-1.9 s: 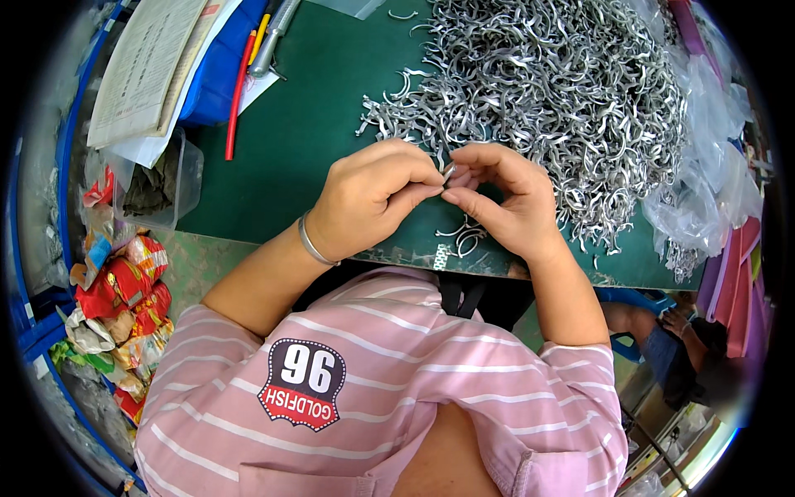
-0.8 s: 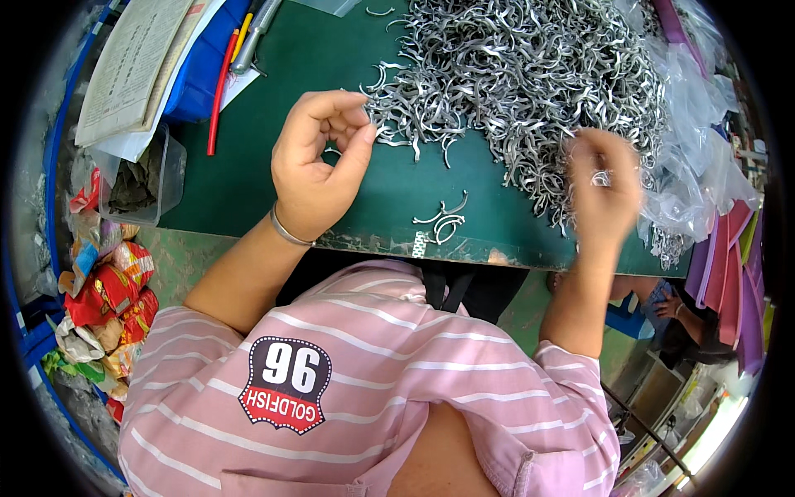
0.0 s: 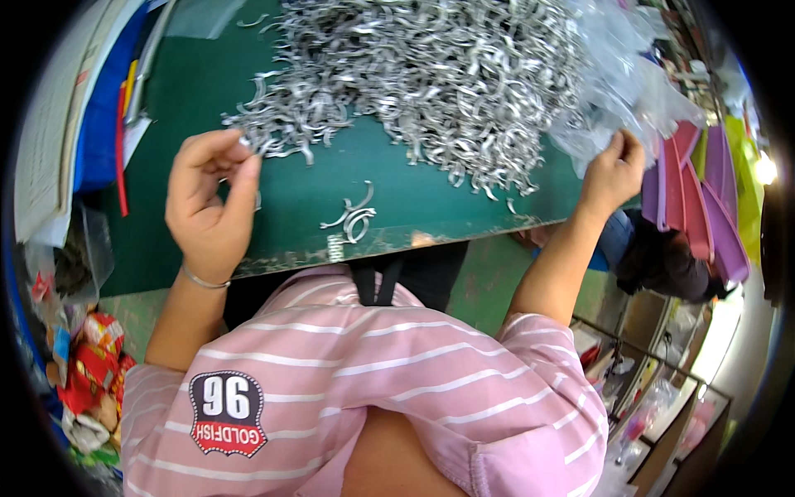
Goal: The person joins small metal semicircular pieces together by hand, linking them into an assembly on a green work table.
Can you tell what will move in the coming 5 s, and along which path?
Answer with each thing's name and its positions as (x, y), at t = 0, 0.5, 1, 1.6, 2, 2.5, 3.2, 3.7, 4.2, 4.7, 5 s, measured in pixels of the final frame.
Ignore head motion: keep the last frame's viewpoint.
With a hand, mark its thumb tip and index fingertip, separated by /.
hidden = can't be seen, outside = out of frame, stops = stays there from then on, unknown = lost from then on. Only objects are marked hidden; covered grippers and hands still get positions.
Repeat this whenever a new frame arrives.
curved silver metal piece: hidden hidden hidden (523, 199) (531, 190) (466, 179) (287, 168) (268, 189) (283, 202) (165, 156) (165, 164)
curved silver metal piece: (258, 200) (258, 200) (258, 200) (258, 200) (258, 200) (258, 200) (258, 200) (258, 200) (258, 200) (258, 200) (248, 187)
right hand: (611, 132)/(614, 130) (531, 192)/(535, 178) (542, 193)/(545, 186) (529, 202)/(533, 198) (530, 194)/(540, 199) (554, 125)/(560, 119) (326, 165)/(321, 161) (313, 182)/(304, 171) (310, 179)/(304, 170) (318, 152)/(312, 141) (319, 149)/(314, 143)

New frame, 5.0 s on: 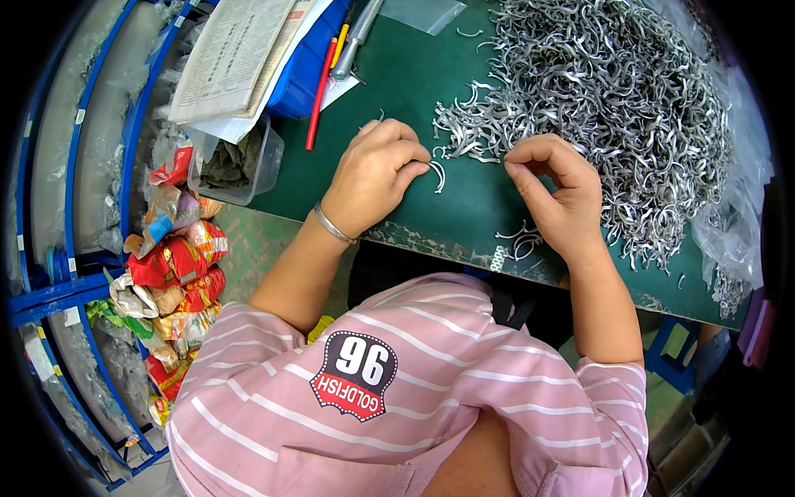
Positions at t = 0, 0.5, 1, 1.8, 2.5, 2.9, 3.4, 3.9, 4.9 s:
curved silver metal piece: (440, 174) (477, 183) (490, 179) (521, 226) hidden hidden hidden hidden hidden
curved silver metal piece: (437, 149) hidden hidden (449, 166) (488, 193) (502, 195) (520, 232) hidden hidden
left hand: (420, 165)/(420, 152) (466, 188)/(464, 169) (464, 189)/(464, 178) (436, 181)/(433, 173) (478, 197)/(478, 188) (481, 193)/(484, 184) (467, 158)/(469, 139) (474, 166)/(478, 157) (483, 171)/(487, 162)
right hand: (514, 166)/(512, 159) (490, 193)/(487, 185) (528, 153)/(515, 141) (527, 215)/(527, 206) (505, 195)/(506, 178) (516, 202)/(517, 190) (529, 233)/(534, 223) (518, 177)/(520, 167) (540, 143)/(527, 148)

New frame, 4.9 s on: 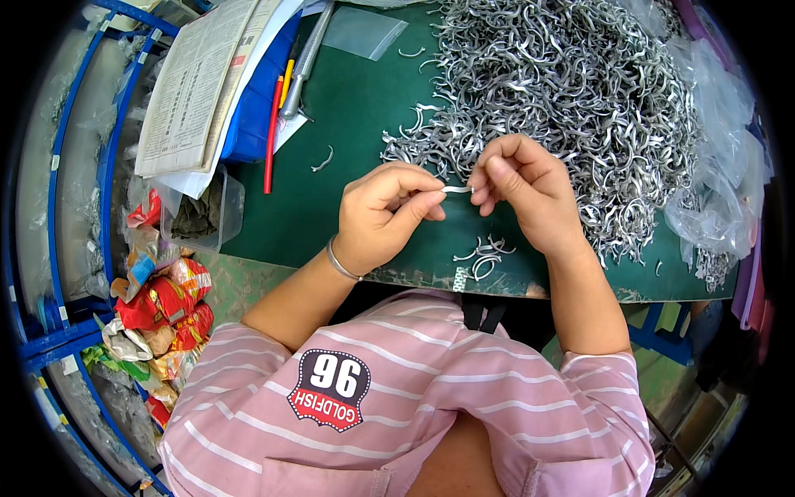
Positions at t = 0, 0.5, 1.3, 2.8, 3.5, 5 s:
curved silver metal piece: (456, 189) (483, 206) hidden hidden hidden hidden
curved silver metal piece: hidden (428, 188) (429, 190) (317, 164) stops
curved silver metal piece: hidden hidden hidden hidden (414, 187) (455, 181)
left hand: (435, 196)/(437, 187) (410, 182)/(411, 178) (407, 192)/(411, 185) (308, 150)/(308, 145) (415, 189)/(410, 172) (432, 190)/(432, 181)
right hand: (488, 161)/(476, 167) (496, 225)/(500, 214) (471, 206)/(475, 198) (471, 185)/(475, 177) (468, 187)/(469, 178) (493, 165)/(481, 146)

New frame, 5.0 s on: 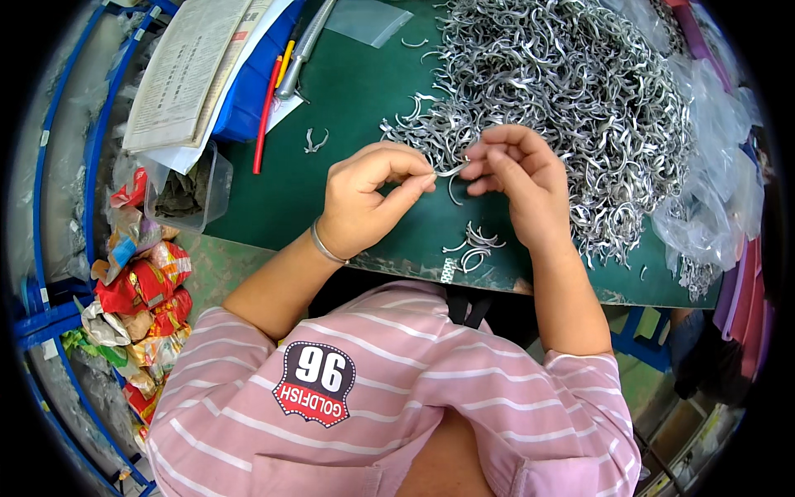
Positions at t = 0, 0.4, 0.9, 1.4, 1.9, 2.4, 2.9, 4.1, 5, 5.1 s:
curved silver metal piece: (450, 171) (483, 189) hidden hidden hidden hidden hidden hidden hidden hidden
curved silver metal piece: (451, 190) (451, 190) (455, 186) (450, 191) (461, 196) (470, 229) hidden hidden hidden hidden
curved silver metal piece: hidden hidden hidden hidden hidden hidden (449, 184) (504, 191) hidden hidden
left hand: (426, 179)/(426, 170) (435, 200)/(446, 189) (434, 179)/(440, 176) (427, 176)/(437, 164) (428, 192)/(438, 187) (417, 176)/(410, 157) (429, 174)/(428, 164) (400, 150)/(408, 156) (437, 205)/(439, 195) (445, 210)/(445, 196)
right hand: (488, 159)/(478, 140) (499, 210)/(498, 197) (467, 198)/(469, 180) (464, 196)/(463, 182) (478, 197)/(476, 188) (483, 229)/(484, 220) (463, 192)/(459, 169) (491, 195)/(484, 181) (462, 199)/(463, 186) (459, 204)/(462, 191)

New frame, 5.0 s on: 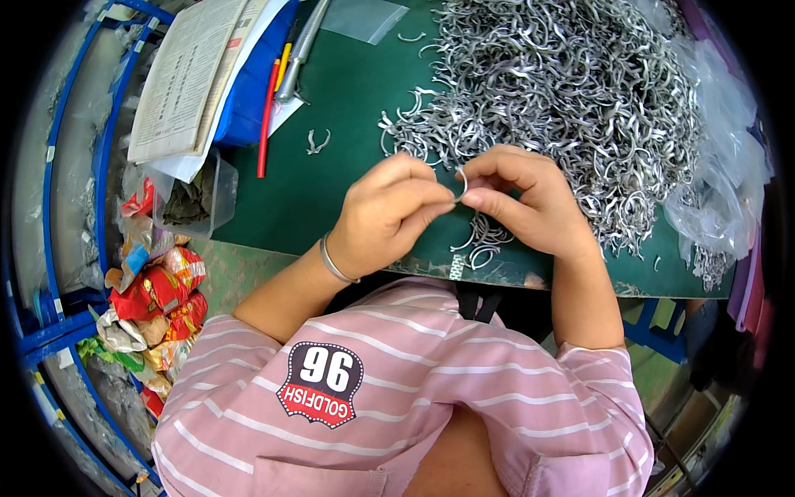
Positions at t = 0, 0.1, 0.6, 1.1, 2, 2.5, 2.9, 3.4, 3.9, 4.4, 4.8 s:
curved silver metal piece: (463, 185) (462, 186) (457, 188) (482, 198) hidden hidden hidden hidden hidden hidden hidden
curved silver metal piece: hidden hidden hidden hidden hidden (414, 162) (453, 182) (461, 182) (325, 133) (318, 140) (313, 146)
left hand: (442, 201)/(444, 190) (450, 206)/(449, 191) (445, 194)/(439, 182) (415, 171)/(407, 166) (408, 166)/(408, 150) (404, 161)/(409, 152) (448, 191)/(437, 153) (438, 191)/(438, 178) (324, 133)/(319, 127) (373, 150)/(369, 141) (394, 155)/(395, 146)
right hand: (467, 194)/(468, 181) (464, 199)/(467, 186) (480, 172)/(477, 158) (493, 219)/(496, 205) (481, 217)/(494, 208) (470, 191)/(477, 180) (467, 189)/(465, 173) (481, 170)/(477, 151) (482, 174)/(478, 166) (479, 172)/(474, 163) (475, 175)/(472, 164)

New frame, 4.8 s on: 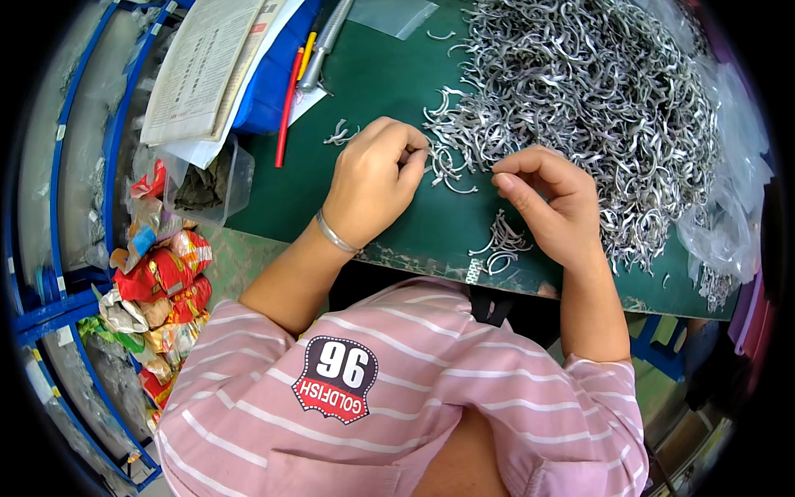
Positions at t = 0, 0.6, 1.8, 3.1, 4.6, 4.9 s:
curved silver metal piece: (430, 150) (472, 182) hidden hidden hidden hidden
curved silver metal piece: hidden hidden (477, 195) (501, 236) hidden hidden
left hand: (418, 154)/(419, 145) (466, 196)/(463, 167) (457, 198)/(461, 186) (419, 147)/(420, 135) (457, 194)/(452, 169) (453, 190)/(452, 171)
right hand: (498, 180)/(496, 169) (490, 194)/(492, 186) (486, 213)/(489, 196) (510, 240)/(514, 230) (483, 189)/(484, 176) (484, 187)/(483, 171)

